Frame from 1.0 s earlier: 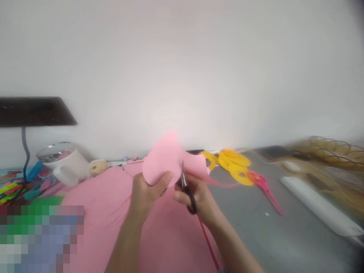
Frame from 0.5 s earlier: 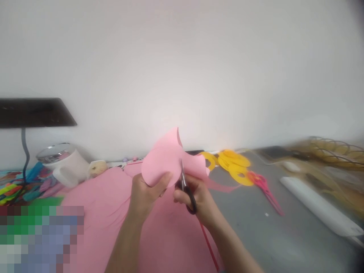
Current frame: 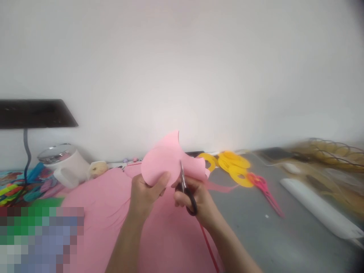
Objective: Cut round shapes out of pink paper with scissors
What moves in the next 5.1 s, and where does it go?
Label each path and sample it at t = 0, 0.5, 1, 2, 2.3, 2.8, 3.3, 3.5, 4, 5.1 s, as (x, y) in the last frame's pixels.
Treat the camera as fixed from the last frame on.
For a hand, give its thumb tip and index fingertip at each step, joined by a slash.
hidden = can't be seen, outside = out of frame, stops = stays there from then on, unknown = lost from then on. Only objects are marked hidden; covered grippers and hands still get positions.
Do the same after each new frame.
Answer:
left hand: (170, 176)/(159, 191) (170, 172)/(162, 192) (173, 175)/(162, 195) (170, 173)/(163, 195) (171, 176)/(164, 199) (172, 176)/(164, 200) (172, 177)/(163, 199) (170, 175)/(163, 198) (170, 175)/(165, 192) (172, 178)/(162, 197)

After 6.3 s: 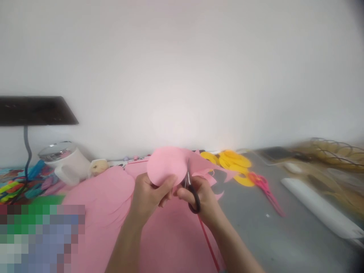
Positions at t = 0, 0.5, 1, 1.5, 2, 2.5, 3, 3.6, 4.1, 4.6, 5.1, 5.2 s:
pink paper sheet with cut edges: (202, 167) (202, 167) (201, 168) (203, 176) (202, 175) (202, 174) (203, 174) (202, 173) stops
left hand: (174, 177)/(167, 200) (174, 176)/(167, 199) (172, 174)/(166, 195) (173, 175)/(164, 198) (173, 175)/(164, 199) (173, 175)/(164, 199) (172, 175)/(163, 198) (173, 176)/(162, 199) (172, 178)/(160, 199) (172, 178)/(159, 198) (169, 174)/(159, 197) (168, 173)/(160, 196)
right hand: (173, 189)/(179, 196) (174, 190)/(180, 195) (178, 193)/(181, 194) (173, 190)/(180, 195) (173, 192)/(182, 195) (175, 192)/(180, 196) (175, 193)/(183, 198) (174, 191)/(185, 193) (172, 196)/(184, 191) (174, 197)/(187, 194) (174, 193)/(180, 194) (174, 194)/(180, 194)

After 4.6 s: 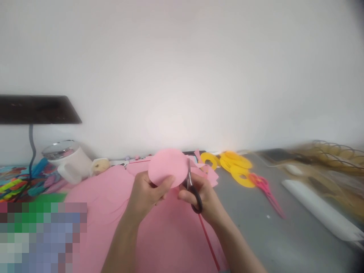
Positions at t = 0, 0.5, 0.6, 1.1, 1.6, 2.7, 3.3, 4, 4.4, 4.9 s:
black-handled scissors: (191, 187) (191, 186) (191, 186) (190, 186) (190, 187) (190, 187) (193, 183) (206, 175) (193, 182) (184, 190)
pink paper circle: (168, 168) (168, 165) (168, 165) (168, 165) (166, 165) (167, 166) (168, 166) (176, 175) (162, 167) (159, 165)
left hand: (173, 178)/(160, 197) (170, 174)/(161, 196) (170, 172)/(161, 195) (172, 174)/(162, 196) (169, 172)/(160, 197) (169, 172)/(157, 195) (169, 171)/(157, 194) (180, 183)/(173, 198) (173, 173)/(168, 190) (171, 170)/(166, 187)
right hand: (175, 196)/(188, 194) (175, 193)/(181, 194) (175, 193)/(181, 194) (179, 194)/(183, 195) (175, 193)/(179, 192) (175, 194)/(181, 194) (180, 187)/(185, 193) (191, 173)/(194, 170) (178, 186)/(179, 181) (171, 199)/(173, 191)

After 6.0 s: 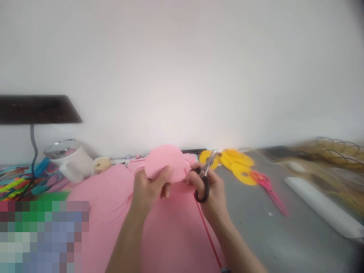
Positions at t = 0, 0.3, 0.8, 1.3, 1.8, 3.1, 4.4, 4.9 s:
black-handled scissors: (204, 175) (190, 184) (190, 185) (189, 186) (189, 187) (200, 179) (199, 180) (186, 186)
pink paper circle: (165, 164) (166, 165) (165, 166) (166, 167) (164, 166) (173, 171) (173, 170) (160, 167)
left hand: (172, 169)/(168, 190) (174, 172)/(168, 192) (173, 175)/(166, 197) (172, 177)/(165, 198) (172, 176)/(163, 197) (172, 173)/(156, 191) (175, 171)/(169, 185) (164, 166)/(156, 186)
right hand: (188, 173)/(189, 171) (176, 189)/(176, 187) (175, 192)/(178, 189) (176, 193)/(177, 190) (173, 194)/(180, 194) (182, 179)/(188, 178) (182, 178)/(188, 180) (171, 192)/(178, 192)

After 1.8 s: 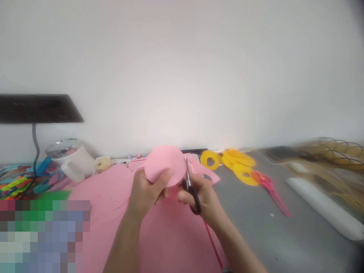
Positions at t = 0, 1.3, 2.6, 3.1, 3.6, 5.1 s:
black-handled scissors: (190, 187) (201, 179) (201, 180) (187, 186) (189, 186) (186, 188)
pink paper circle: (165, 166) (174, 171) (174, 170) (161, 166) (166, 171) (161, 176)
left hand: (173, 175)/(164, 197) (173, 173)/(157, 191) (176, 171)/(170, 185) (165, 165)/(157, 186) (169, 168)/(162, 188) (164, 171)/(149, 191)
right hand: (174, 194)/(181, 194) (183, 178)/(189, 177) (183, 177)/(189, 180) (172, 191)/(179, 192) (175, 192)/(178, 190) (170, 199)/(185, 197)

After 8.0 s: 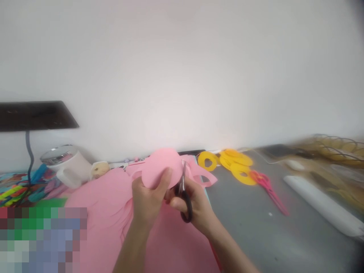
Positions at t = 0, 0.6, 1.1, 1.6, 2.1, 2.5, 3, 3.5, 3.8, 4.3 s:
black-handled scissors: (183, 191) (194, 180) (193, 179) (207, 175) (177, 185) (184, 185) (185, 183) (184, 184) (185, 187) (183, 188)
pink paper circle: (162, 169) (124, 167) hidden hidden hidden hidden hidden hidden hidden hidden
pink paper sheet with cut edges: (197, 172) (197, 172) (197, 172) (180, 174) (158, 168) (165, 171) (162, 171) (159, 173) (157, 174) (163, 177)
left hand: (170, 171)/(165, 192) (132, 164)/(134, 169) (130, 165)/(133, 166) (168, 182)/(166, 190) (150, 163)/(143, 171) (164, 172)/(156, 183) (161, 172)/(151, 181) unknown
right hand: (167, 202)/(171, 197) (181, 175)/(183, 167) (179, 175)/(182, 172) (195, 169)/(194, 169) (170, 199)/(166, 195) (172, 194)/(173, 191) (174, 191)/(171, 187) (172, 194)/(172, 193) (175, 192)/(169, 184) (173, 197)/(176, 198)

